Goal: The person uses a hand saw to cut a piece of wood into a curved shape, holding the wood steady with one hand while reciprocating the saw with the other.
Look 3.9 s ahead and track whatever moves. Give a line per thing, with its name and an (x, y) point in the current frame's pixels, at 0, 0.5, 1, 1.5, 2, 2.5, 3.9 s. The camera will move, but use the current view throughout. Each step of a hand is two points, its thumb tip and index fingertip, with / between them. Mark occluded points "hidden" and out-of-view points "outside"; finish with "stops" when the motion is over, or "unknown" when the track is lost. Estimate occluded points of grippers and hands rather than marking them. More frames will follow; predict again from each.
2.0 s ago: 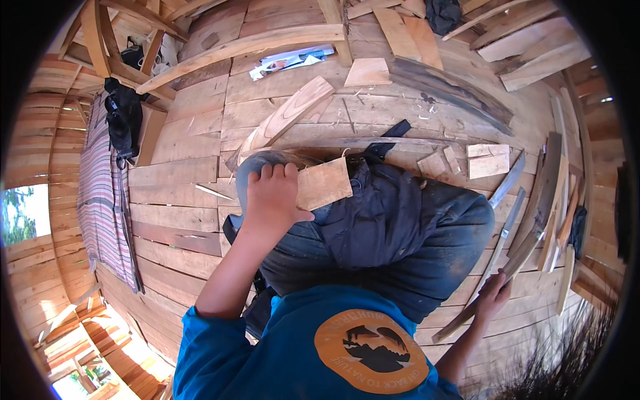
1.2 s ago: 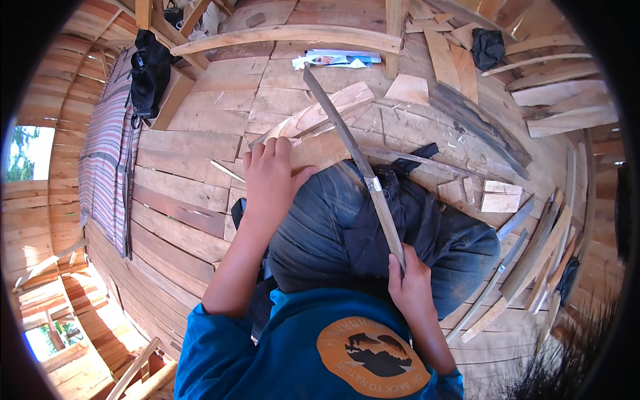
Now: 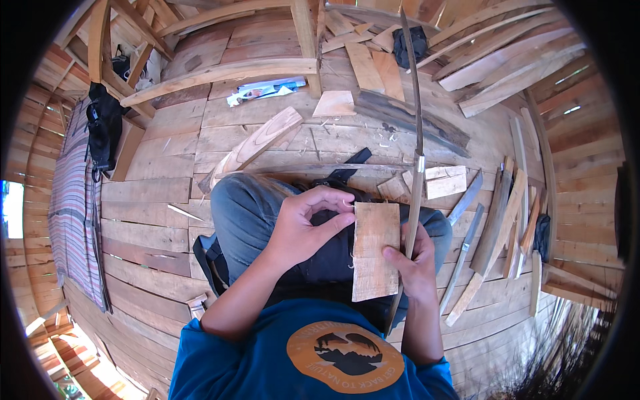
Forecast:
rectangular wooden board: (376, 251) (380, 271) (387, 256) (264, 187) (242, 185) (231, 186) (245, 203)
hand saw with long wooden handle: (419, 162) (428, 177) (418, 154) (416, 165) (313, 202) (299, 198) (293, 210)
left hand: (348, 219)/(349, 198) (287, 149)/(291, 157) (347, 244)/(367, 224) (247, 199)/(245, 188) (251, 196)/(226, 188) (238, 199)/(212, 184) (247, 191)/(229, 200)
right hand: (382, 249)/(397, 232) (384, 267)/(403, 249) (388, 248)/(396, 234) (413, 224)/(402, 228) (341, 252)/(334, 268) (326, 252)/(322, 251) (320, 259)/(323, 253)

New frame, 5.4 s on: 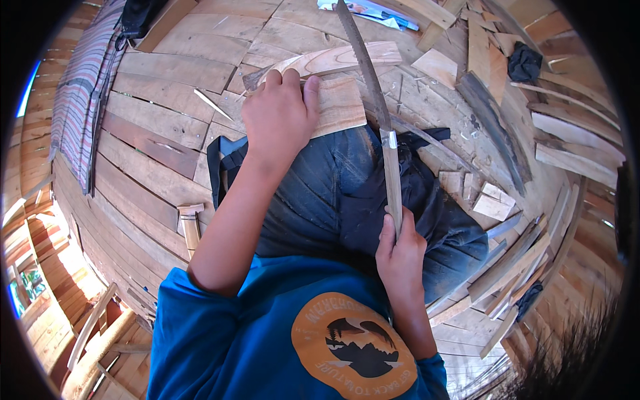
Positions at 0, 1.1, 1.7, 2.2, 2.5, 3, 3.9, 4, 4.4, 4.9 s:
hand saw with long wooden handle: hidden (376, 131) (380, 142) (393, 156) (375, 139) (373, 140) (379, 158) (383, 173) (383, 162) (390, 134)

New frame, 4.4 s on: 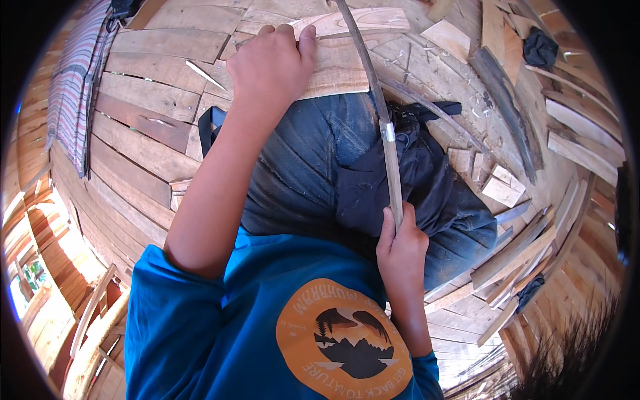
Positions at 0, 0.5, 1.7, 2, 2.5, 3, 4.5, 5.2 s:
rectangular wooden board: (310, 70) (310, 66) (320, 67) (320, 68) (332, 70) (332, 77) (325, 77) (309, 72)
hand saw with long wooden handle: (387, 132) (396, 101) (386, 132) (377, 106) (397, 135) (407, 130) (386, 103) (370, 111)
left hand: (307, 29)/(283, 46) (304, 29)/(284, 46) (316, 30)/(293, 42) (318, 32)/(295, 42) (322, 31)/(298, 38) (331, 41)/(304, 40) (326, 42)/(301, 39) (318, 39)/(289, 38)
right hand: (384, 208)/(390, 203) (412, 185)/(416, 181) (398, 223)/(413, 178) (398, 211)/(408, 163) (416, 230)/(422, 182) (430, 237)/(440, 182) (408, 209)/(416, 149) (381, 209)/(394, 159)

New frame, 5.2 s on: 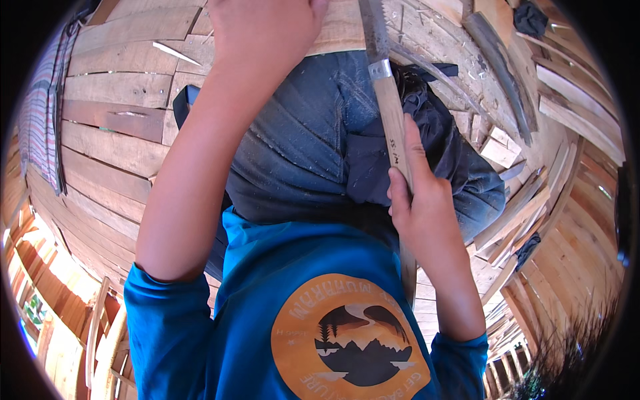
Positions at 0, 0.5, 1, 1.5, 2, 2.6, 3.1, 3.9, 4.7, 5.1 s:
rectangular wooden board: (308, 28) (298, 27) (298, 23) (295, 21) (295, 20) (296, 19) (295, 25) (287, 15) (293, 12) (296, 10)
hand saw with long wooden handle: (380, 70) (374, 105) (370, 119) (368, 102) (368, 93) (373, 107) (378, 115) (384, 100) (373, 50) (377, 52)
left hand: outside outside outside outside outside (322, 41)/outside (286, 52)/outside (277, 43)/outside (273, 41)/(268, 1) (272, 40)/outside
right hand: (398, 177)/(411, 122) (383, 207)/(399, 154) (379, 216)/(395, 161) (381, 205)/(395, 151) (382, 201)/(394, 146) (389, 206)/(405, 151) (393, 209)/(408, 153) (403, 200)/(417, 149) (393, 160)/(405, 106) (391, 162)/(404, 109)

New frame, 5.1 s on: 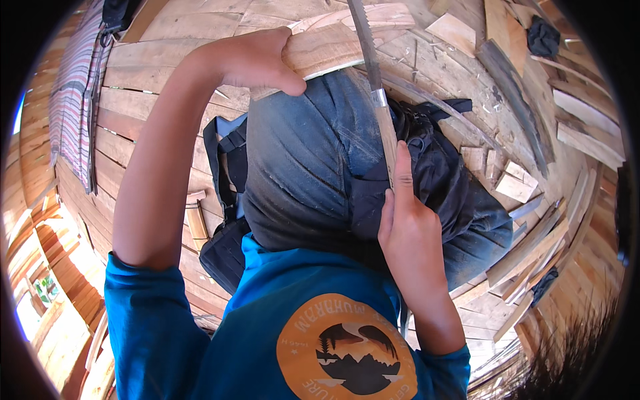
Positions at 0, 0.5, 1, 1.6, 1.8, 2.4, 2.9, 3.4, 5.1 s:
rectangular wooden board: (306, 57) (309, 62) (311, 64) (311, 65) (312, 65) (303, 82) (302, 74) stops
hand saw with long wooden handle: (379, 98) (384, 119) (395, 141) (386, 126) (392, 124) (423, 140) (387, 107) (374, 109) (376, 124)
left hand: (284, 90)/(284, 39) (285, 94)/(282, 40) (294, 97)/(284, 43) (297, 100)/(285, 48) (297, 96)/(288, 42) (333, 90)/(274, 64) (334, 73)/(276, 55) (330, 60)/(273, 54) (294, 29)/(265, 52)
right hand: (392, 203)/(403, 153) (406, 223)/(416, 170) (416, 231)/(422, 177) (412, 222)/(415, 166) (421, 220)/(423, 167) (409, 210)/(402, 211) (390, 178)/(401, 156) (381, 177)/(392, 162) (378, 197)/(387, 184)

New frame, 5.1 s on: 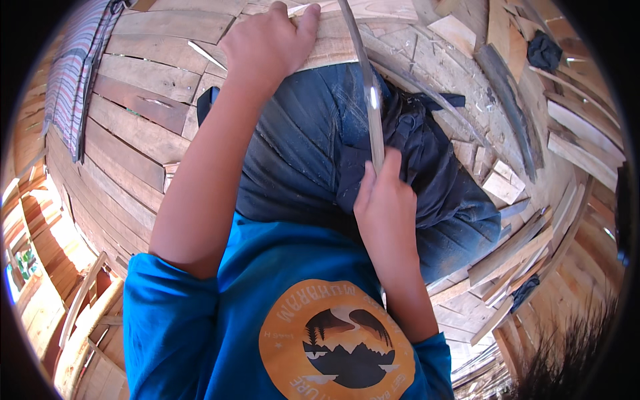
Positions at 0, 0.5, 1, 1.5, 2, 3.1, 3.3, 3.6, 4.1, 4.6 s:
hand saw with long wooden handle: (372, 98) (380, 117) (369, 95) (365, 57) (366, 67) (385, 101) (373, 74) (392, 128) (374, 74) (378, 78)
left hand: (306, 3)/(273, 23) (315, 9)/(283, 22) (313, 6)/(283, 23) (310, 2)/(282, 19) (304, 0)/(277, 22) (334, 65)/(282, 17) stops
right hand: (368, 169)/(378, 158) (373, 177)/(382, 169) (370, 160)/(382, 149) (369, 135)/(379, 130) (369, 141)/(380, 136) (388, 176)/(398, 172) (381, 158)/(390, 156) (389, 193)/(398, 185) (381, 156)/(390, 147) (383, 160)/(393, 147)

